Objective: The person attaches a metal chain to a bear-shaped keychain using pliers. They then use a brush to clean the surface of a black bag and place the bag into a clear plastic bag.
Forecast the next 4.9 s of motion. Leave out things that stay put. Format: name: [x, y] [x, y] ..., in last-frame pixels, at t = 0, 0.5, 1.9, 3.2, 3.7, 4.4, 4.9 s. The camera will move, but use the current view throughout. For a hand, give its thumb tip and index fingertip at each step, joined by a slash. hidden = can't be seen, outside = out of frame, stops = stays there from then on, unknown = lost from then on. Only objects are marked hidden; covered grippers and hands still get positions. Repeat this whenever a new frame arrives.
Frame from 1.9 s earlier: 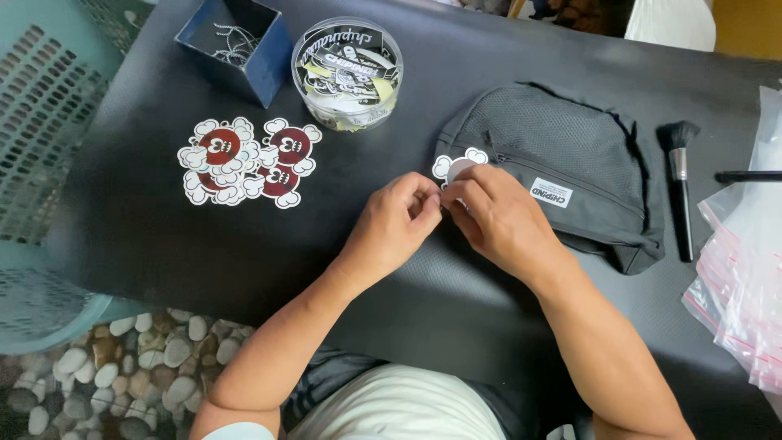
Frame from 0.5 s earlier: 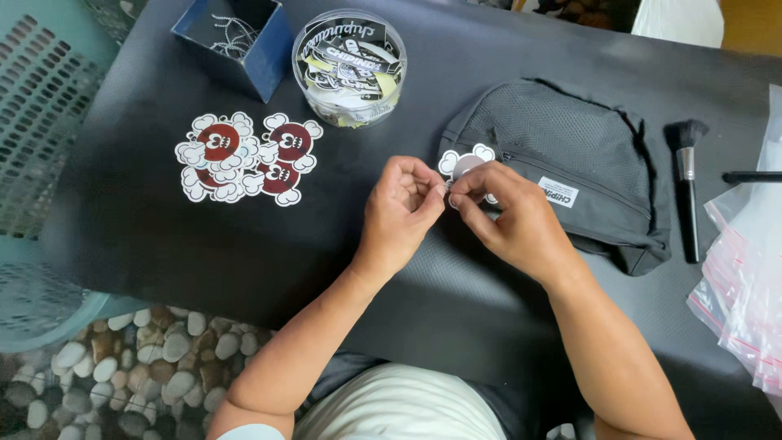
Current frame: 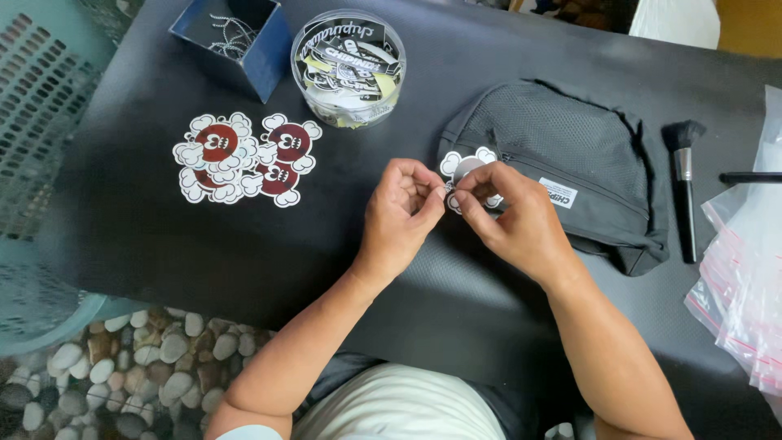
left hand: [441, 192]/[428, 178] [443, 198]/[434, 184] [448, 199]/[437, 191] stops

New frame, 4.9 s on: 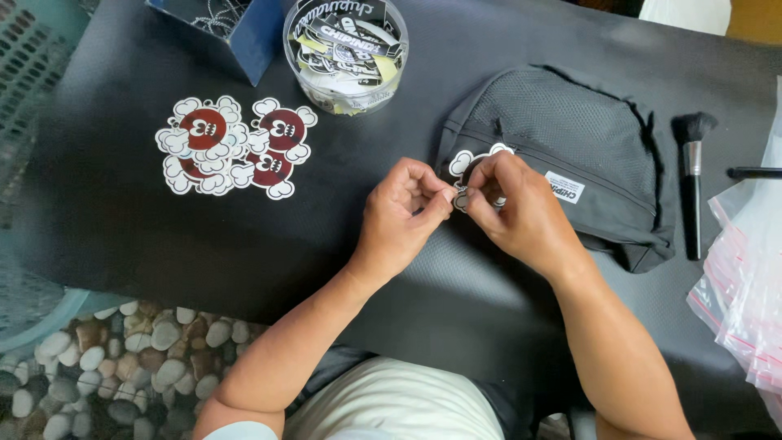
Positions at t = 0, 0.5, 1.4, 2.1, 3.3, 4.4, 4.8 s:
red and white skull keychain with ball chain: [480, 177] [481, 184] [487, 182] [488, 144] [473, 137] [486, 131] [511, 114]
left hand: [448, 193]/[437, 187] [449, 191]/[440, 183] [451, 174]/[445, 161] [468, 128]/[457, 130] [478, 108]/[464, 100] [508, 90]/[505, 80] [502, 95]/[491, 103]
right hand: [469, 193]/[476, 184] [500, 175]/[491, 166] [491, 179]/[492, 162] [538, 139]/[563, 92] [677, 118]/[695, 114] [511, 134]/[516, 144] [535, 117]/[532, 130]

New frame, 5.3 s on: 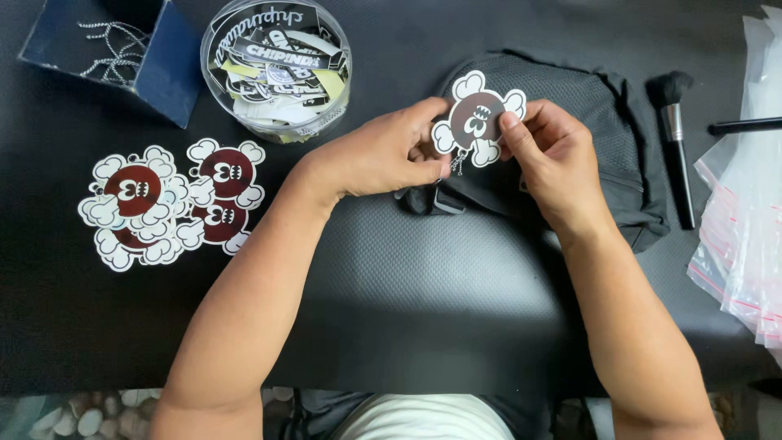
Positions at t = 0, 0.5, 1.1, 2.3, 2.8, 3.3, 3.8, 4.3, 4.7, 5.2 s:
red and white skull keychain with ball chain: [478, 120] [478, 119] [451, 145] [440, 151] [441, 151] [441, 155] [443, 156] [439, 156] stops
black makeup brush: [676, 144] [676, 144] [676, 144] [572, 77] [731, 56] [675, 110] [711, 139] [729, 114] [678, 85] [620, 74]
left hand: [442, 168]/[462, 117] [441, 169]/[462, 127] [450, 120]/[445, 97] [436, 122]/[433, 98] [445, 120]/[436, 101] [445, 122]/[437, 101] [447, 122]/[438, 100] [444, 125]/[438, 99] [448, 116]/[437, 97] [448, 123]/[435, 99]
right hand: [502, 113]/[500, 126] [502, 114]/[501, 129] [577, 99]/[582, 88] [639, 54]/[617, 54] outside/[771, 58] [755, 68]/[723, 89] [778, 81]/[756, 113] outside/[769, 102] [705, 77]/[699, 86] [653, 82]/[647, 70]

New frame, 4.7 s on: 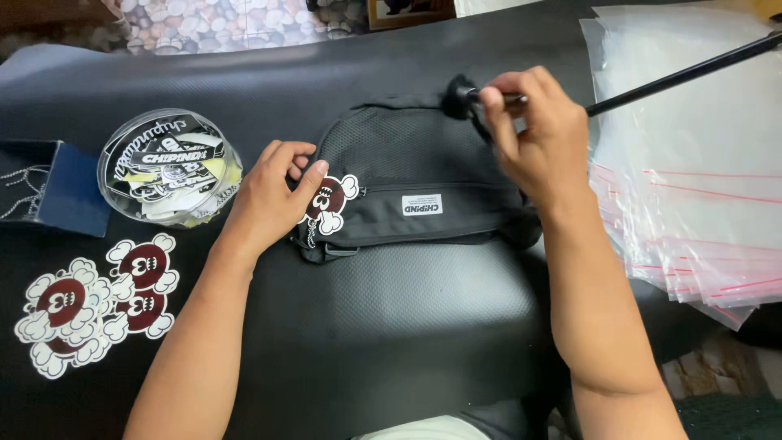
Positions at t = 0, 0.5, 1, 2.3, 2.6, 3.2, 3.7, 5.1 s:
black makeup brush: [486, 98] [431, 102] [417, 93] [447, 127] [454, 157] [555, 133] hidden [482, 119]
right hand: [490, 90]/[493, 97] [452, 104]/[446, 96] [432, 115]/[426, 93] [477, 96]/[470, 116] [493, 110]/[479, 140] [601, 69]/[581, 108] unknown

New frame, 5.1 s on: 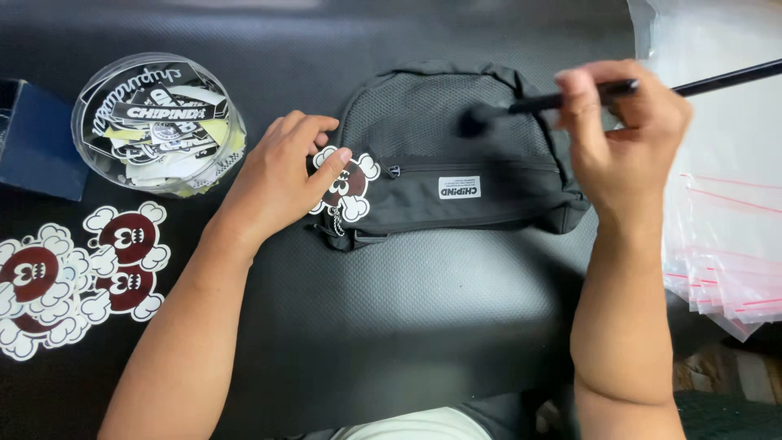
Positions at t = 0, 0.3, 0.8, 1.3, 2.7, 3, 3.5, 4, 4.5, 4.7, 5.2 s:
red and white skull keychain with ball chain: [343, 183] [345, 184] [345, 183] [347, 183] [265, 77] [271, 56] [276, 68] [279, 141] hidden hidden hidden
black zippered bag: [455, 154] [455, 154] [455, 154] [455, 154] [431, 158] [438, 167] [429, 172] [435, 205] [430, 200] stops
black makeup brush: [547, 104] [584, 106] [524, 105] [498, 51] [546, 78] [583, 56] [568, 27] [516, 48] [525, 50] [519, 107] [536, 88]
left hand: [344, 155]/[335, 129] [343, 155]/[335, 130] [343, 155]/[334, 128] [343, 156]/[335, 128] [317, 116]/[370, 117] [347, 129]/[377, 132] [329, 136]/[371, 139] [323, 175]/[372, 174] [332, 152]/[373, 156] [338, 156]/[374, 157] [332, 153]/[372, 156]
right hand: [595, 64]/[586, 81] [630, 58]/[608, 88] [567, 76]/[552, 84] [522, 96]/[515, 71] [611, 65]/[591, 75] [651, 73]/[618, 62] [577, 72]/[567, 51] [519, 93]/[511, 72] [553, 83]/[539, 60] [579, 84]/[552, 80] [577, 77]/[550, 71]

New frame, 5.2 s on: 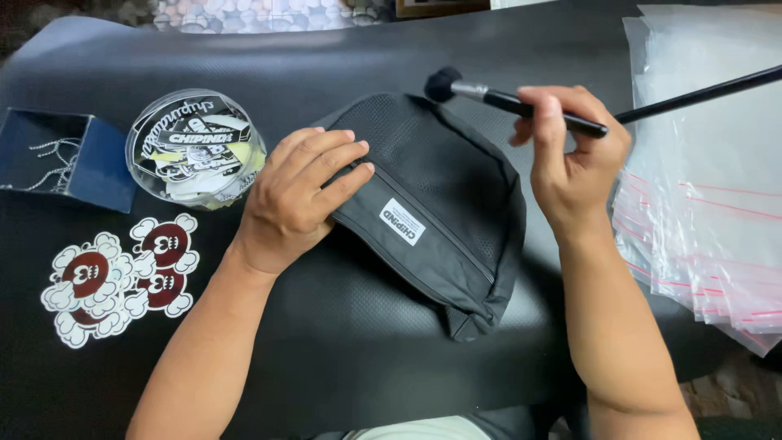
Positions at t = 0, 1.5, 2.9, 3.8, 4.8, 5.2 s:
red and white skull keychain with ball chain: hidden [261, 185] [253, 174] [308, 162] outside outside
black zippered bag: [419, 205] [415, 215] [414, 211] [412, 210] [315, 34] [350, 63]
black makeup brush: [513, 105] [453, 144] [495, 106] [486, 98] [593, 40] [545, 80]
left hand: [336, 165]/[370, 167] [344, 212]/[384, 189] [253, 191]/[237, 150] [307, 203]/[268, 195] outside outside
right hand: [546, 95]/[526, 90] [483, 134]/[473, 131] [480, 164]/[478, 134] [479, 162]/[479, 136] [596, 94]/[618, 39] [551, 155]/[556, 101]

